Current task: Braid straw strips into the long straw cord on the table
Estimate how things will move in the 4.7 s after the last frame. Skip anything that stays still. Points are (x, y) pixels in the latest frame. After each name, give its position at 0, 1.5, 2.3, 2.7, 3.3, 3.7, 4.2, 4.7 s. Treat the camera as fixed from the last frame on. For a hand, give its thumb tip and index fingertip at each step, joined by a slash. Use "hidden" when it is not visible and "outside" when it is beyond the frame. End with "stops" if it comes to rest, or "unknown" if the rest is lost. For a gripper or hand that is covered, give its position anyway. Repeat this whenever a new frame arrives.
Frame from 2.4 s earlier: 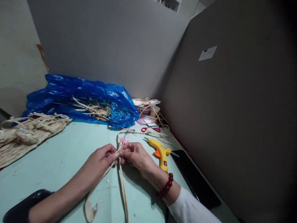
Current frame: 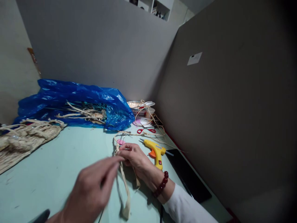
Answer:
left hand: (115, 166)/(121, 163) (115, 157)/(107, 161) (117, 154)/(109, 162) (118, 153)/(110, 162) (119, 156)/(115, 164) (119, 155)/(114, 162) (113, 158)/(106, 169) (115, 159)/(111, 170)
right hand: (117, 154)/(121, 152) (113, 169)/(113, 170) (107, 179)/(108, 170) (110, 157)/(115, 164) (119, 159)/(118, 165) (120, 159)/(119, 166) (117, 158)/(117, 163) (117, 158)/(113, 163)

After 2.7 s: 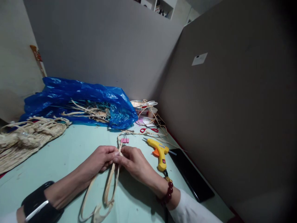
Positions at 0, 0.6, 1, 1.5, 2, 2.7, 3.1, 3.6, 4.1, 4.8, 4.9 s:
left hand: (124, 151)/(116, 159) (125, 155)/(120, 162) (125, 153)/(119, 160) (118, 156)/(112, 166) (120, 157)/(116, 167) (110, 177)/(122, 177) (121, 156)/(118, 165) (124, 156)/(120, 161) (122, 160)/(119, 167) (123, 158)/(119, 162) (122, 157)/(119, 162)
right hand: (116, 155)/(120, 161) (125, 157)/(124, 162) (125, 157)/(124, 164) (123, 156)/(123, 161) (122, 156)/(119, 161) (119, 154)/(118, 160) (122, 153)/(121, 159) (123, 157)/(119, 163) (124, 166)/(122, 168) (112, 171)/(115, 175) (123, 156)/(124, 165)

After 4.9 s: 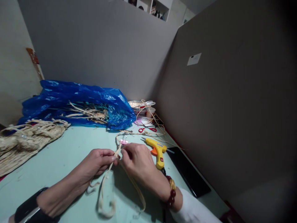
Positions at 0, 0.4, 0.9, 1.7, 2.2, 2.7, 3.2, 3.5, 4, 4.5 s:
left hand: (120, 157)/(118, 162) (123, 156)/(118, 158) (115, 155)/(115, 161) (122, 173)/(127, 172) (123, 156)/(118, 159) (118, 158)/(112, 169) (120, 159)/(113, 167) (120, 162)/(113, 169) (120, 156)/(116, 165) (119, 158)/(116, 169)
right hand: (121, 156)/(123, 164) (117, 161)/(117, 167) (121, 158)/(124, 166) (119, 158)/(126, 167) (120, 157)/(118, 165) (124, 163)/(125, 171) (124, 162)/(126, 169) (121, 170)/(122, 177) (119, 156)/(122, 164) (121, 158)/(123, 167)

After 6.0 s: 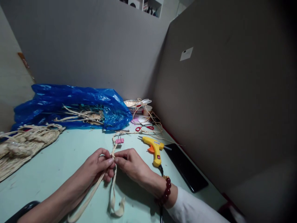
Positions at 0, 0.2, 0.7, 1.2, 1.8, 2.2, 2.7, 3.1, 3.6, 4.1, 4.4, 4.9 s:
braided straw cord with loose strip ends: (113, 153) (112, 154) (113, 157) (114, 155) (114, 157) (117, 155) (117, 158) (117, 162) (119, 159) (117, 157) (115, 156) (114, 158)
left hand: (116, 157)/(110, 158) (115, 157)/(109, 158) (115, 163)/(109, 172) (115, 159)/(111, 169) (116, 162)/(114, 171) (118, 162)/(115, 174) (118, 164)/(116, 175) (118, 164)/(116, 175) (119, 163)/(117, 174) (118, 162)/(117, 170) (117, 161)/(116, 166) (113, 163)/(112, 170)
right hand: (115, 161)/(112, 171) (115, 163)/(111, 172) (118, 166)/(124, 176) (110, 185)/(109, 183) (124, 157)/(131, 163) (116, 158)/(118, 153) (119, 154)/(116, 156) (116, 158)/(115, 159) (122, 151)/(122, 157) (119, 154)/(120, 160) (112, 164)/(113, 169) (116, 162)/(116, 172)

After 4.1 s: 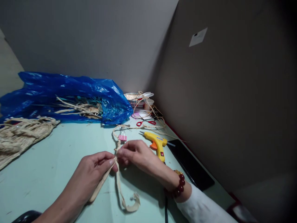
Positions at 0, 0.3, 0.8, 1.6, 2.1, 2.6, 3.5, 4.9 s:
braided straw cord with loose strip ends: (116, 154) (115, 153) (113, 155) (113, 155) (115, 158) (114, 156) (111, 157) (114, 158)
left hand: (118, 159)/(117, 168) (117, 159)/(116, 164) (113, 161)/(112, 168) (108, 177)/(118, 174) (109, 217)/outside (122, 162)/(118, 164) (114, 161)/(105, 172) (111, 188)/(120, 188)
right hand: (119, 151)/(120, 158) (111, 163)/(112, 168) (116, 160)/(116, 170) (111, 165)/(117, 174) (115, 161)/(114, 166) (118, 164)/(112, 171) (107, 189)/(109, 192) (116, 168)/(116, 176)

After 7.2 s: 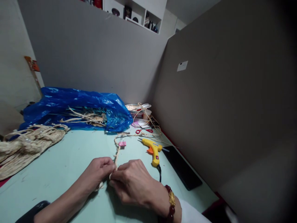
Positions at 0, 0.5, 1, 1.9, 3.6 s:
left hand: (119, 164)/(112, 172) (123, 166)/(119, 173) (120, 167)/(116, 174) (124, 177)/(113, 195) (119, 169)/(114, 175)
right hand: (115, 186)/(122, 189) (120, 166)/(118, 157) (119, 165)/(120, 175) (119, 166)/(118, 171) (116, 167)/(117, 170)

